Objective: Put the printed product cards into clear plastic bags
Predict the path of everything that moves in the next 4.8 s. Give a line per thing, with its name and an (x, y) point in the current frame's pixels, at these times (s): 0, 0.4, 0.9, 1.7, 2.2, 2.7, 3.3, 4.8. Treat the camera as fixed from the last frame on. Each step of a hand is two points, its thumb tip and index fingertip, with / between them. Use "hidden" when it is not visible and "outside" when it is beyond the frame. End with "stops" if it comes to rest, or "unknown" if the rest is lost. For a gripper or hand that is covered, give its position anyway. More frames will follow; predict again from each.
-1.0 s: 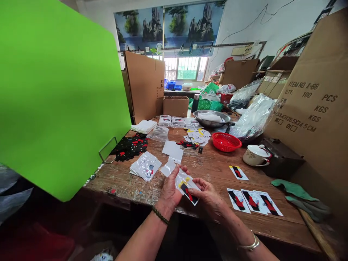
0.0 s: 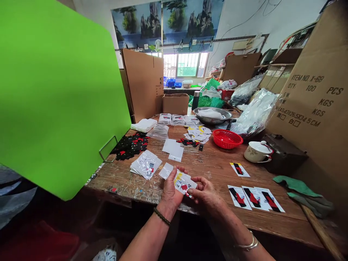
yellow-topped product card: (184, 184) (183, 181) (183, 180) (170, 191) (151, 169) (149, 166) stops
clear plastic bag with white back: (176, 178) (178, 177) (182, 179) (170, 191) (151, 168) (149, 165) stops
clear plastic bag with white back: (176, 154) (176, 154) (176, 154) (176, 154) (176, 154) (175, 155) (179, 169) (186, 171)
left hand: (178, 168)/(179, 169) (178, 168)/(182, 169) (184, 171)/(186, 170) (173, 177)/(174, 182) (151, 158)/(150, 154) (168, 170)/(171, 167) (184, 179)/(179, 178) (182, 183)/(183, 189)
right hand: (186, 187)/(190, 180) (187, 183)/(188, 184) (186, 182)/(187, 178) (173, 182)/(173, 185) (178, 160)/(176, 163) (175, 163)/(177, 163) (181, 180)/(182, 183) (190, 181)/(188, 175)

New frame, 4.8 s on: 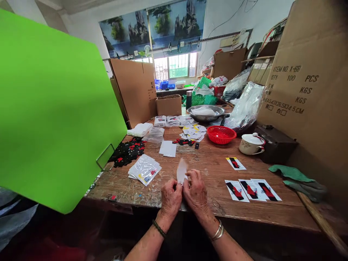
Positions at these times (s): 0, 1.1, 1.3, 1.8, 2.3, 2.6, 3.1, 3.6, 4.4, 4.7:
yellow-topped product card: (235, 163) (235, 163) (235, 163) (235, 163) (233, 158) (233, 159) (232, 159) (230, 154) (171, 196) (167, 202)
clear plastic bag with white back: (182, 172) (186, 175) (185, 178) (187, 173) (218, 158) (226, 155) (227, 156) (212, 156) (154, 186) (155, 190)
left hand: (179, 185)/(181, 191) (187, 169)/(188, 164) (188, 171)/(190, 168) (191, 167)/(192, 167) (223, 153)/(222, 156) (229, 151)/(230, 153) (230, 151)/(230, 154) (214, 150)/(215, 152) (152, 170)/(156, 172) (154, 175)/(158, 173)
right hand: (187, 181)/(185, 176) (192, 177)/(200, 166) (191, 177)/(198, 169) (202, 178)/(200, 168) (237, 155)/(234, 151) (235, 155)/(235, 154) (235, 154)/(234, 153) (227, 155)/(226, 153) (165, 194)/(169, 187) (163, 202)/(164, 188)

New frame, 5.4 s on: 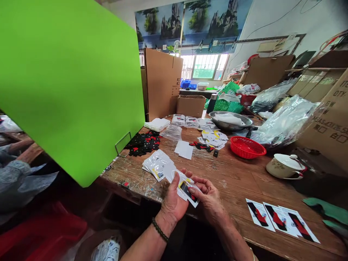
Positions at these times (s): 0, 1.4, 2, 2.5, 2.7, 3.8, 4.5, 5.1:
yellow-topped product card: (189, 191) (192, 189) (198, 191) (203, 195) (203, 196) (200, 192) (191, 190) (182, 189)
clear plastic bag with white back: (177, 178) (183, 182) (192, 189) (200, 194) (201, 195) (199, 191) (191, 190) (182, 188)
left hand: (177, 171)/(183, 171) (186, 175)/(195, 177) (192, 179)/(195, 178) (194, 183)/(195, 180) (197, 185)/(197, 181) (194, 181)/(194, 178) (188, 181)/(185, 180) (180, 180)/(178, 180)
right hand: (189, 188)/(194, 180) (195, 187)/(193, 192) (202, 190)/(203, 190) (208, 189)/(210, 193) (205, 189)/(211, 195) (206, 188)/(207, 188) (199, 184)/(202, 186) (189, 184)/(191, 185)

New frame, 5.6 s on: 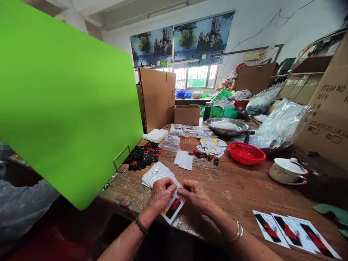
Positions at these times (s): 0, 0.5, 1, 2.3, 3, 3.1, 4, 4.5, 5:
yellow-topped product card: (173, 205) (166, 181) (162, 177) stops
clear plastic bag with white back: (173, 204) (166, 180) (162, 176) stops
clear plastic bag with white back: (185, 162) (185, 162) (191, 161) (206, 192) (212, 193) (215, 195) (202, 200) (201, 199) (208, 196)
left hand: (175, 187)/(175, 192) (166, 170)/(168, 167) (177, 176)/(178, 166) (209, 206)/(200, 199) (205, 206)/(204, 206) (203, 206)/(204, 207) (200, 186)/(207, 190) (192, 181)/(199, 183) (212, 186)/(215, 188)
right hand: (178, 192)/(184, 197) (187, 168)/(186, 168) (196, 161)/(195, 166) (208, 203)/(205, 207) (206, 204)/(208, 213) (208, 205)/(209, 213) (212, 203)/(209, 204) (211, 203)/(215, 199) (236, 209)/(234, 205)

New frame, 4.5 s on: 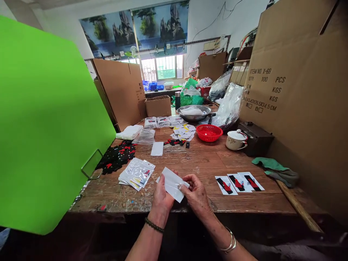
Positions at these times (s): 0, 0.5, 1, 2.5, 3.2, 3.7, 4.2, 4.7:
white card with red-black product: (226, 186) (226, 186) (226, 186) (207, 191) (193, 197) (195, 195) (190, 191) (183, 187)
clear plastic bag with white back: (173, 184) (179, 180) (211, 183) (179, 176) (175, 178) (179, 178) (176, 179) (173, 180)
left hand: (165, 171)/(171, 171) (181, 170)/(183, 172) (214, 173)/(218, 177) (178, 165)/(184, 167) (175, 166)/(179, 168) (180, 168)/(184, 168) (178, 169)/(181, 169) (172, 170)/(176, 170)
right hand: (181, 185)/(184, 181) (201, 184)/(199, 181) (230, 176)/(227, 173) (203, 187)/(202, 175) (190, 194)/(186, 176) (193, 195)/(186, 172) (187, 185)/(188, 172) (182, 185)/(187, 177)

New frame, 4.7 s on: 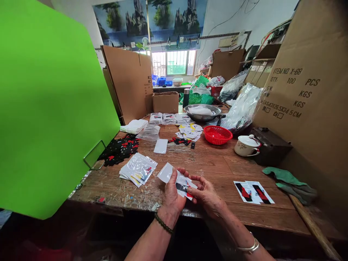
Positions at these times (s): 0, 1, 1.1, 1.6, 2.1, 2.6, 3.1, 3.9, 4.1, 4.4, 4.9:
white card with red-black product: (185, 188) (180, 182) (179, 181) (182, 178) (188, 182) (188, 182) (192, 191) (157, 191) (151, 187) (146, 178) (146, 165)
clear plastic bag with white back: (175, 180) (175, 179) (174, 178) (181, 178) (188, 182) (188, 182) (192, 190) (157, 189) (151, 185) (146, 176) (146, 164)
left hand: (175, 169)/(179, 170) (175, 168)/(179, 169) (175, 168)/(178, 168) (179, 169)/(181, 169) (181, 175)/(182, 176) (183, 177)/(182, 178) (190, 184)/(189, 184) (158, 176)/(157, 183) (149, 171)/(149, 178) (142, 166)/(142, 168) (154, 168)/(155, 167)
right hand: (185, 187)/(189, 178) (183, 183)/(191, 180) (182, 182)/(190, 179) (187, 181)/(186, 178) (192, 182)/(192, 181) (197, 179)/(203, 185) (195, 183)/(200, 185) (164, 181)/(170, 184) (159, 172)/(160, 176) (161, 154)/(160, 154) (170, 149)/(166, 151)

